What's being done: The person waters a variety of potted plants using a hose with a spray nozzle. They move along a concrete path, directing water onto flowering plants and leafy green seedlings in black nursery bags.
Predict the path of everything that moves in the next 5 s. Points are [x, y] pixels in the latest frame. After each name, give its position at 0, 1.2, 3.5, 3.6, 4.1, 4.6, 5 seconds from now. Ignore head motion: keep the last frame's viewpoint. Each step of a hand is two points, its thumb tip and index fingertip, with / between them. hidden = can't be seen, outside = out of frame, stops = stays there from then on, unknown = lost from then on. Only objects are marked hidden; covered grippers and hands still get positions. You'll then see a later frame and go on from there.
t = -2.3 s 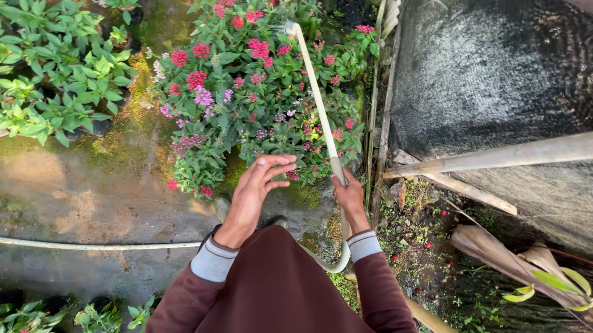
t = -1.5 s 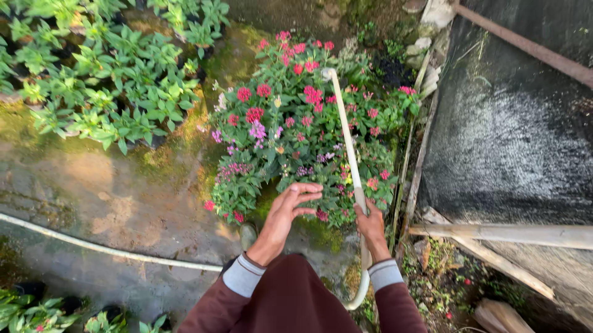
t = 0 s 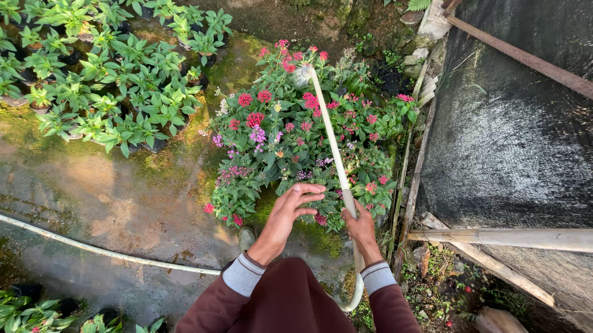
white spray wand with hose: [333, 142] [370, 182] [329, 200] [316, 203] [299, 201] [313, 216] [299, 222]
left hand: [296, 185]/[319, 192] [319, 182]/[340, 190] [192, 187]/[218, 184] [180, 177]/[204, 175] [164, 177]/[189, 178] [226, 220]/[250, 220] [219, 230]/[243, 231]
right hand: [341, 207]/[350, 194] [383, 269]/[390, 256] [328, 269]/[338, 257] [328, 283]/[340, 270] [318, 301]/[332, 289] [344, 318]/[353, 303] [329, 324]/[339, 306]

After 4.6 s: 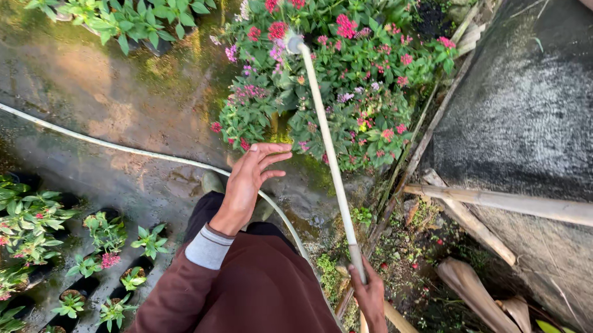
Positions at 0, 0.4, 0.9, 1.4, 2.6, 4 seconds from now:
white spray wand with hose: [333, 159] [318, 163] [304, 160] [299, 173] [347, 202] [327, 226]
left hand: [252, 145]/[279, 150] [246, 156]/[272, 161] [222, 151]/[244, 156] [255, 150]/[266, 143] [332, 186]/[335, 182] [301, 182]/[299, 179]
right hand: [349, 263]/[358, 250] [335, 267]/[345, 252] [313, 280]/[327, 266] [303, 295]/[318, 280] [331, 315]/[343, 303] outside

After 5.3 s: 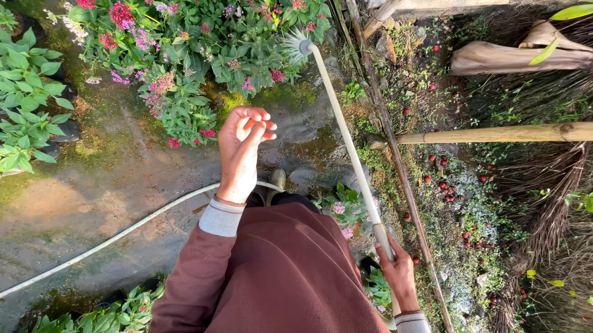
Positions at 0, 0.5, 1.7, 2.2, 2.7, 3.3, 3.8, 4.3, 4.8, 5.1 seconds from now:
white spray wand with hose: [348, 143] [353, 145] [321, 135] [366, 95] [367, 83] [338, 109] [299, 143] [263, 149] [248, 147] [250, 150]
left hand: [264, 123]/[259, 121] [269, 118]/[274, 115] [225, 114]/[235, 126] [259, 137]/[260, 132] [262, 132]/[268, 122] [221, 123]/[231, 107] [160, 145]/[164, 133] [112, 169]/[115, 165] [46, 201]/[48, 179] outside
right hand: [377, 246]/[387, 235] [381, 244]/[390, 231] [379, 240]/[385, 224] [390, 173]/[397, 163] [391, 154]/[397, 144] [394, 212]/[397, 198] [376, 233]/[375, 211] [353, 218]/[351, 196] [334, 212]/[336, 190] [339, 213]/[339, 192]

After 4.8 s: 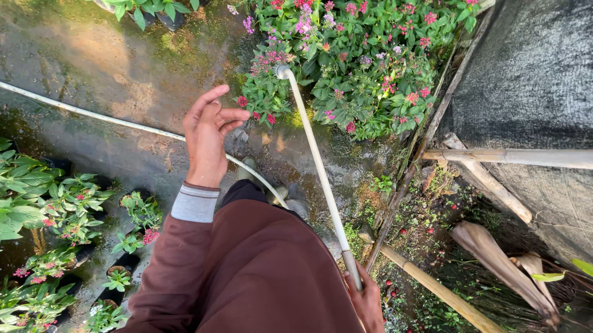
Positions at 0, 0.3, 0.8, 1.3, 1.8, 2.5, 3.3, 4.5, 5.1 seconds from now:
white spray wand with hose: [320, 168] [316, 171] [321, 180] [313, 202] [323, 194] [334, 168] [170, 54] outside outside
left hand: [215, 95]/[228, 82] [184, 177]/[218, 153] [244, 126]/[245, 123] [291, 107]/[295, 100] [298, 105]/[301, 97] [232, 118]/[225, 103] outside outside outside
right hand: [343, 272]/[354, 256] [343, 275]/[354, 259] [348, 287]/[355, 271] [342, 313]/[351, 295] [347, 308]/[357, 288] [369, 295]/[379, 274] [228, 170]/[246, 153] [212, 46]/[225, 40] [146, 43]/[170, 37]

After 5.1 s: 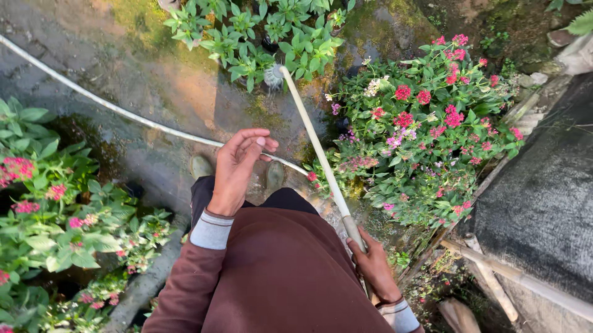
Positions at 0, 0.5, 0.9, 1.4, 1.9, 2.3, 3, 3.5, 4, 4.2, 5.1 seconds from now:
white spray wand with hose: [320, 152] [271, 152] [278, 141] [282, 132] [282, 123] [291, 114] [302, 120] [315, 80] [298, 35] [309, 21] [346, 41]
left hand: [260, 142]/[267, 134] [161, 127]/[175, 120] [121, 127]/[137, 120] [95, 119]/[113, 112] [85, 107]/[101, 100] [126, 82]/[145, 80] outside outside outside outside outside
right hand: [348, 240]/[356, 224] [275, 259]/[289, 244] [270, 233]/[278, 224] [273, 214]/[286, 204] [273, 200]/[280, 193] [275, 193]/[280, 189] [302, 210]/[315, 206] [289, 162]/[303, 161] [246, 109]/[260, 119] [259, 94]/[275, 105] [316, 109]/[324, 114]

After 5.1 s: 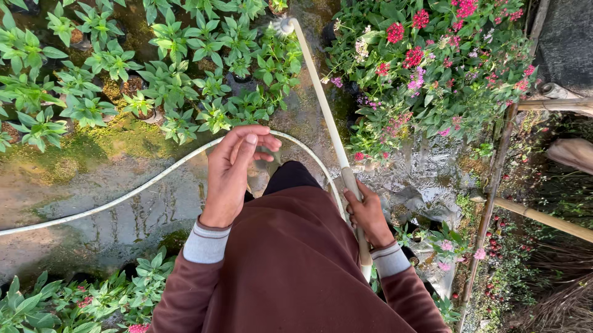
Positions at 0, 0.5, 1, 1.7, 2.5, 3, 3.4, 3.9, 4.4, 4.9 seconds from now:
white spray wand with hose: [325, 107] [330, 81] [321, 68] [325, 4] outside outside outside outside outside outside
left hand: [252, 137]/[267, 132] [301, 155]/[310, 143] [300, 159]/[303, 145] [302, 128]/[313, 119] [296, 114]/[307, 104] [297, 109]/[308, 102] [294, 98]/[306, 93] [286, 89]/[299, 84] [281, 86]/[294, 81] [281, 84]/[295, 79]
right hand: [345, 192]/[351, 178] [345, 158]/[349, 146] [333, 141]/[338, 127] [330, 78]/[333, 67] [325, 51]/[328, 46] outside outside outside outside outside

